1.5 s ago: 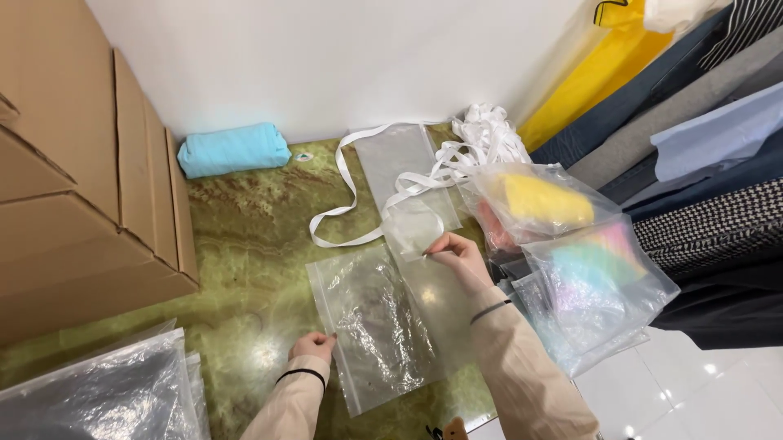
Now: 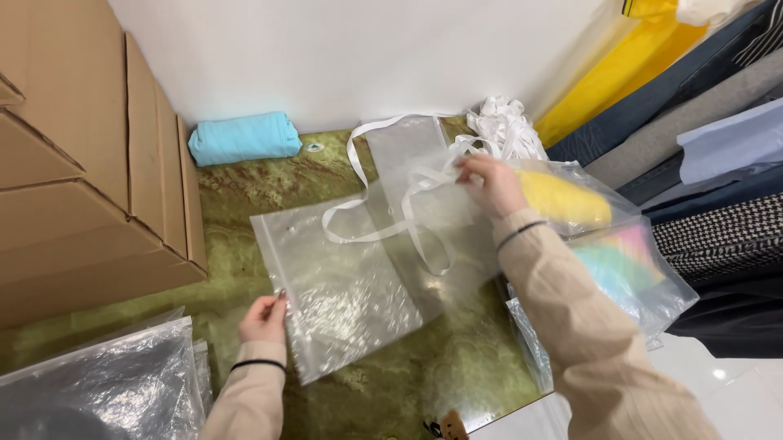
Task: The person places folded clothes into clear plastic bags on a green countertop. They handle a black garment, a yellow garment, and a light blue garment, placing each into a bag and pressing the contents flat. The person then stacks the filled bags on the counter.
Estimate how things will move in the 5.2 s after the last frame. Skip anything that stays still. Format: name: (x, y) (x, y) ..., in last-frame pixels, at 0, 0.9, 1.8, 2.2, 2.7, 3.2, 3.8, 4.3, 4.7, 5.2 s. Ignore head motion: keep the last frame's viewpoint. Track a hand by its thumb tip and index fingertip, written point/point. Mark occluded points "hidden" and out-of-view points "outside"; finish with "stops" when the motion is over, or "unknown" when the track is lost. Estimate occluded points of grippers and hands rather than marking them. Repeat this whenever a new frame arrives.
clear plastic zip bag: (382, 257) (378, 239) (374, 244) (373, 241) (381, 240) (384, 240) (390, 236) (382, 227) stops
rolled light blue garment: (245, 138) (245, 138) (245, 138) (245, 138) (245, 138) (245, 138) (245, 138) (245, 138) (240, 136) (260, 183)
left hand: (285, 302)/(287, 302) (336, 303)/(334, 306) (330, 339)/(319, 315) (337, 348)/(329, 320) (339, 349)/(328, 318) (336, 348)/(327, 317) (309, 327)/(289, 291) (268, 180)/(247, 131) (247, 133)/(248, 112) (287, 199)/(263, 165)
right hand: (461, 179)/(460, 184) (337, 335)/(338, 308) (342, 319)/(342, 312) (340, 326)/(343, 315) (359, 298)/(367, 309) (353, 301)/(360, 312) (347, 304)/(353, 310) (342, 296)/(355, 302) stops

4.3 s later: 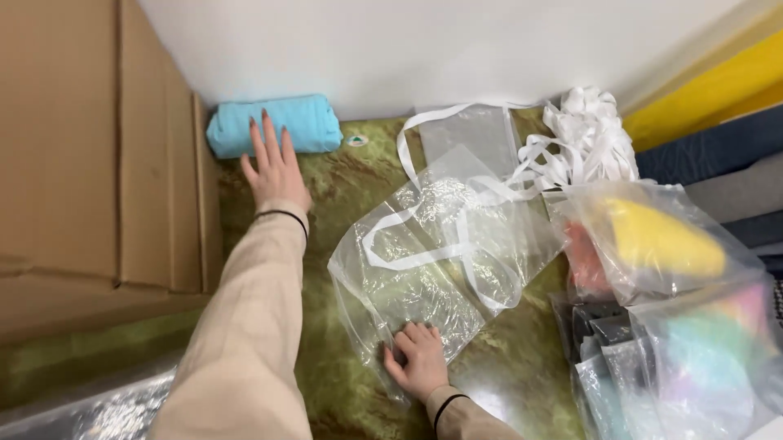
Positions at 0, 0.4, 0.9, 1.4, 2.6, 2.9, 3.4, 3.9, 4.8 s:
clear plastic zip bag: (440, 263) (436, 257) (440, 258) (443, 266) (442, 282) (442, 288) (444, 292) (443, 304) (448, 322)
rolled light blue garment: (274, 126) (273, 126) (294, 189) (311, 226) (309, 413) (310, 418) (351, 433) (352, 407) (380, 338)
left hand: (305, 188)/(283, 129) (282, 124)/(284, 97) (326, 212)/(299, 169) (344, 238)/(293, 212) (352, 412)/(291, 413) (343, 421)/(293, 398) outside/(336, 395) (378, 423)/(340, 387) (398, 324)/(357, 317)
right hand: (386, 347)/(402, 356) (389, 346)/(402, 351) (390, 345)/(403, 349) (386, 351)/(402, 358) (402, 370)/(415, 374) (393, 362)/(404, 364) (396, 365)/(406, 366) (405, 368)/(414, 377) (399, 416)/(415, 427)

